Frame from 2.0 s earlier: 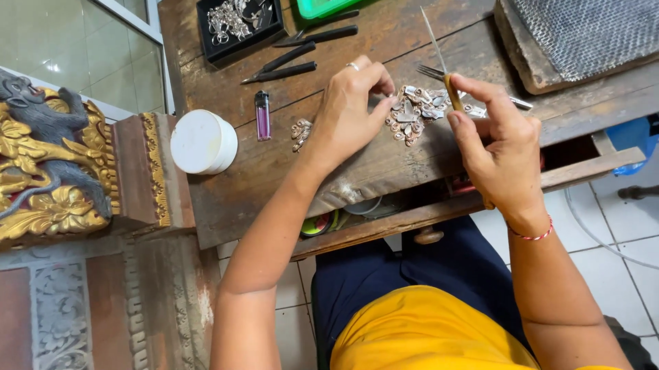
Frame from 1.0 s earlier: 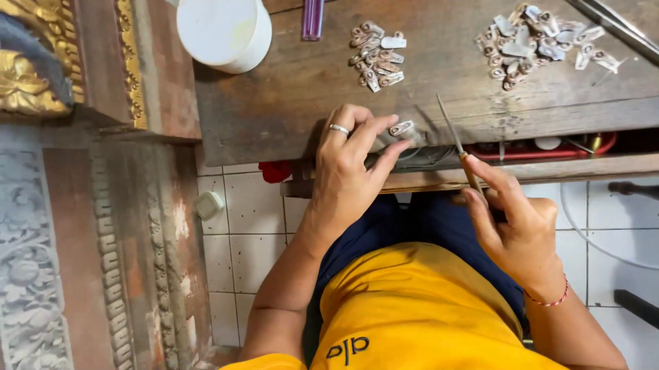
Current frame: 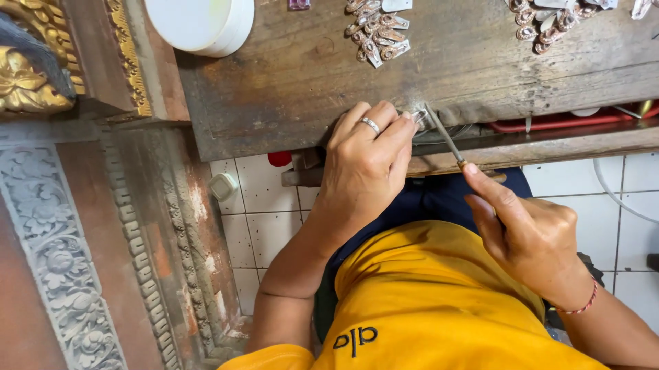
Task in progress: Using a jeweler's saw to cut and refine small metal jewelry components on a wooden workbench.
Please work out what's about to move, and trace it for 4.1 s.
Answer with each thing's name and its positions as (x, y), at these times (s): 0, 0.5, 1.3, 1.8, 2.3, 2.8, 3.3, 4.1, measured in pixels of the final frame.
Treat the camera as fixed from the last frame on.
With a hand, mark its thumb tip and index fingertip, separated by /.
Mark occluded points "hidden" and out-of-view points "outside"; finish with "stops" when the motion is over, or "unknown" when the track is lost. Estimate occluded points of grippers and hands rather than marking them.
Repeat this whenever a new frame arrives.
needle file with yellowish handle: (460, 161) (428, 138) (451, 158) (440, 159) (437, 159) (449, 170) (447, 146) (459, 165)
left hand: (405, 123)/(409, 129) (404, 116)/(401, 144) (407, 124)/(405, 140) (409, 118)/(399, 149) (411, 115)/(401, 144) (405, 122)/(404, 145) stops
right hand: (477, 197)/(472, 172) (448, 169)/(436, 147) (463, 192)/(463, 165) (459, 191)/(450, 166) (455, 193)/(444, 167) (466, 209)/(460, 180) (458, 189)/(454, 155) (472, 204)/(472, 172)

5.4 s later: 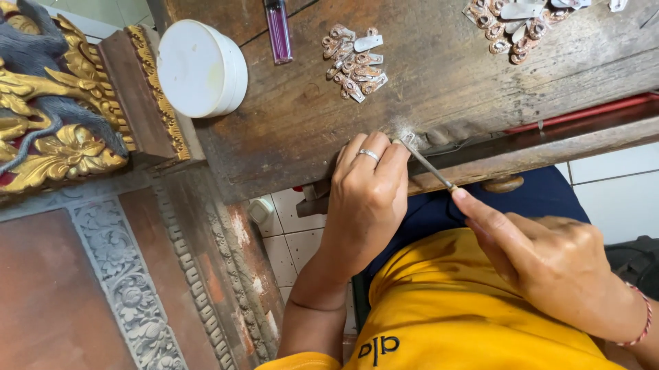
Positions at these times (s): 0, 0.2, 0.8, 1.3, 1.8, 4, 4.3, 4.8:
needle file with yellowish handle: (451, 187) (432, 160) (436, 155) (434, 151) (441, 140) (597, 27) outside outside
small oblong silver jewelry piece: (406, 142) (405, 144) (403, 140) (404, 141) (403, 141) (335, 61) stops
left hand: (393, 147)/(394, 175) (401, 145)/(396, 173) (402, 146)/(397, 169) (401, 146)/(396, 171) (401, 150)/(401, 163) unknown
right hand: (479, 227)/(462, 195) (464, 195)/(439, 169) (460, 192)/(448, 164) (463, 191)/(440, 161) (469, 185)/(450, 145) (599, 86)/(612, 17) (625, 48)/outside (553, 3)/outside

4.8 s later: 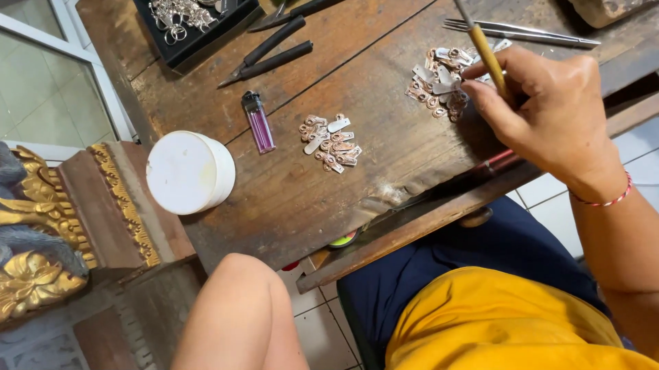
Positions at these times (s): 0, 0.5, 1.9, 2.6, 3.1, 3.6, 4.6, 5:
needle file with yellowish handle: (474, 29) (434, 52) (441, 199) (442, 200) (446, 198) (423, 212) (437, 215) (436, 223)
small oblong silver jewelry piece: hidden hidden (389, 191) (394, 202) (394, 204) (391, 207) (394, 201) (393, 196)
left hand: (158, 345)/(119, 321) (332, 238)/(280, 204) (388, 195)/(385, 198) (390, 210)/(392, 211) (387, 208)/(392, 225) (388, 205)/(392, 230) (389, 205)/(393, 220) (390, 200)/(392, 222)
right hand: (469, 83)/(473, 71) (454, 101)/(482, 97) (469, 231)/(453, 200) (468, 231)/(452, 205) (474, 225)/(454, 207) (454, 231)/(432, 217) (466, 242)/(449, 218) (464, 251)/(446, 227)

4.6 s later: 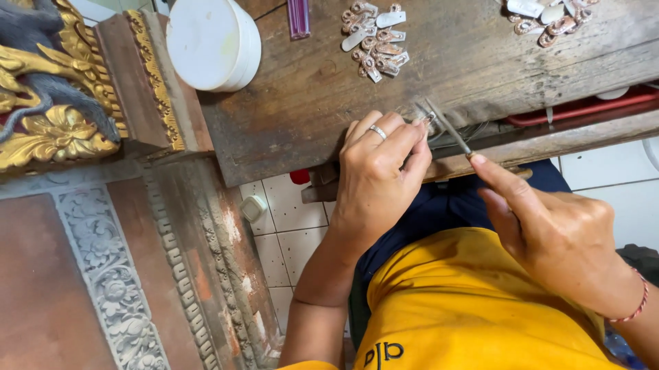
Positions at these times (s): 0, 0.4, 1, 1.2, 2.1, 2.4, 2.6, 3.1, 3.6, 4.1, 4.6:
needle file with yellowish handle: (468, 154) (464, 164) (459, 162) (452, 122) (457, 147) (454, 145) (453, 144) (456, 146) (467, 154) (461, 155) (453, 154)
right hand: (489, 191)/(481, 160) (483, 200)/(474, 169) (484, 193)/(466, 165) (475, 167)/(461, 134) (479, 180)/(466, 153) (477, 181)/(464, 153) (476, 184)/(464, 153) (483, 183)/(471, 151) (487, 190)/(479, 160) (484, 187)/(467, 161) (475, 186)/(460, 159)

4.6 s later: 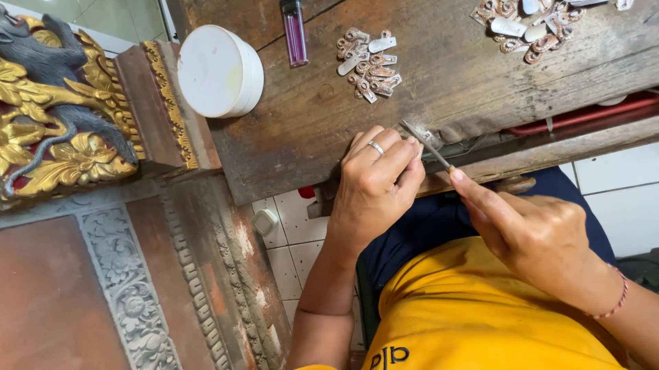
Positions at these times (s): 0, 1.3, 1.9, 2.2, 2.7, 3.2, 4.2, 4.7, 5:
needle file with yellowish handle: (449, 169) (444, 154) (442, 150) (465, 176) (442, 145) (443, 160) (459, 169) (465, 182) (446, 166)
right hand: (473, 199)/(456, 174) (470, 192)/(451, 166) (471, 189)/(450, 159) (487, 209)/(477, 181) (470, 189)/(451, 157) (469, 197)/(451, 170) (478, 210)/(471, 175) (487, 212)/(472, 187) (474, 200)/(454, 175)

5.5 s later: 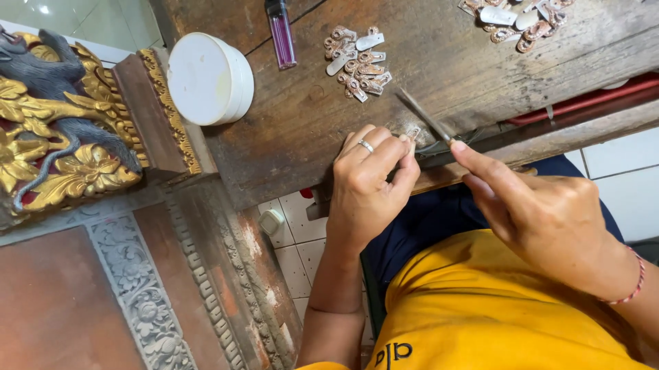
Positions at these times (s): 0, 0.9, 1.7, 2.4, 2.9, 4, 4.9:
needle file with yellowish handle: (451, 141) (463, 178) (439, 157) (435, 147) (438, 156) (458, 179) (460, 134)
right hand: (474, 187)/(459, 153) (496, 211)/(471, 185) (471, 193)/(447, 167) (464, 187)/(445, 159) (470, 191)/(446, 166) (490, 220)/(462, 186) (485, 178)/(473, 139)

